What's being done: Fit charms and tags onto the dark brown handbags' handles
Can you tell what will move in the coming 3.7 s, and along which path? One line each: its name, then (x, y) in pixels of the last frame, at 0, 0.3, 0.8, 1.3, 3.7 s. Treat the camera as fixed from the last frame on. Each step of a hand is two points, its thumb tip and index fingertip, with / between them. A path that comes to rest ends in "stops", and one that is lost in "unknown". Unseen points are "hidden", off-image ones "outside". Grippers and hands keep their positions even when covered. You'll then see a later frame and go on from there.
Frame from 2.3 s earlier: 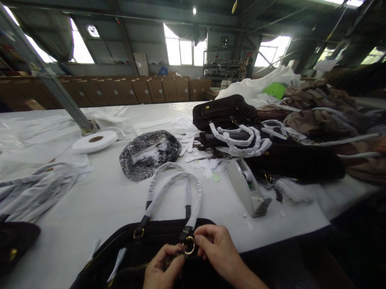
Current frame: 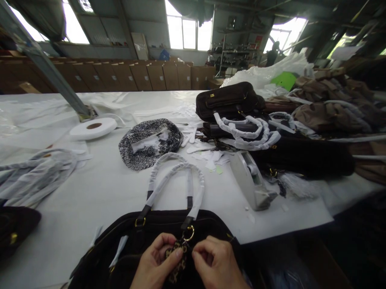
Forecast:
leopard-print charm with gold ring: (177, 258) (179, 258) (181, 256) (182, 253) (187, 251)
right hand: (199, 252)/(195, 262) (199, 253)/(196, 263) (191, 250)/(189, 258) (188, 243)/(186, 252) (199, 259)/(196, 261)

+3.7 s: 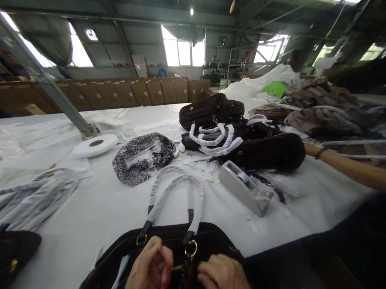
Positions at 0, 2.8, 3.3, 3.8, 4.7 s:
leopard-print charm with gold ring: (189, 268) (194, 265) (195, 264) (195, 259) (195, 260)
left hand: (164, 240)/(163, 257) (182, 246)/(179, 255) (189, 249)/(186, 262) (196, 245)/(196, 254) (189, 247)/(188, 246)
right hand: (202, 278)/(200, 280) (204, 247)/(201, 244) (203, 247)/(197, 248) (197, 242)/(194, 244) (196, 240)/(193, 242)

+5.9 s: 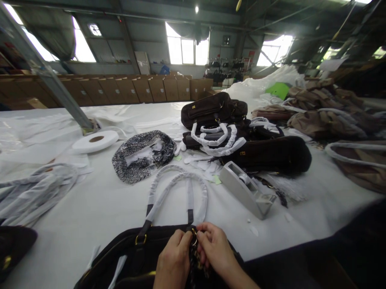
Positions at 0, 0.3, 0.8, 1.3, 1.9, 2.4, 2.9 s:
leopard-print charm with gold ring: (197, 257) (197, 257) (200, 255) (205, 258) stops
left hand: (189, 241)/(195, 237) (189, 234)/(191, 237) (195, 233)/(200, 238) (196, 226)/(199, 233) (200, 226)/(199, 237) (201, 228)/(201, 238) (199, 235)/(202, 246)
right hand: (196, 230)/(195, 231) (193, 230)/(194, 233) (201, 229)/(200, 237) (217, 245)/(214, 259) (211, 250)/(204, 249) (206, 241)/(201, 246) (202, 233)/(200, 242)

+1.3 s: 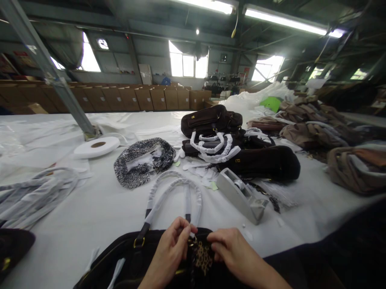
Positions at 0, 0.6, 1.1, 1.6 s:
left hand: (194, 225)/(196, 233) (197, 226)/(196, 237) (198, 228)/(198, 238) (197, 235)/(199, 246)
right hand: (213, 244)/(210, 258) (207, 248)/(201, 246) (203, 239)/(198, 245) (199, 232)/(197, 242)

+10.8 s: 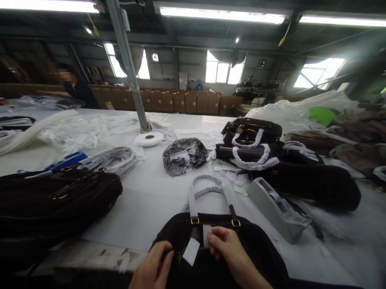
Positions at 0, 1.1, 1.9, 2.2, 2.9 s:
white paper strip: (204, 239) (190, 238) (186, 253) (181, 245) (176, 247)
right hand: (207, 234)/(205, 235) (188, 220)/(186, 223) (199, 254)/(193, 251) (210, 219)/(208, 209) (179, 247)/(173, 250)

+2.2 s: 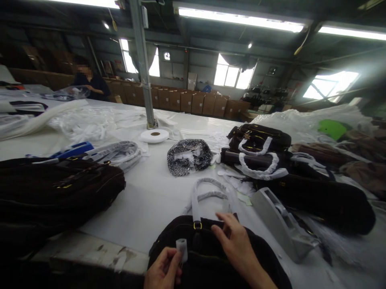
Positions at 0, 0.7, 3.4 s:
left hand: (183, 251)/(180, 258) (179, 257)/(180, 264) (179, 278)/(186, 262)
right hand: (214, 226)/(212, 215) (180, 253)/(173, 254) (185, 253)/(181, 261)

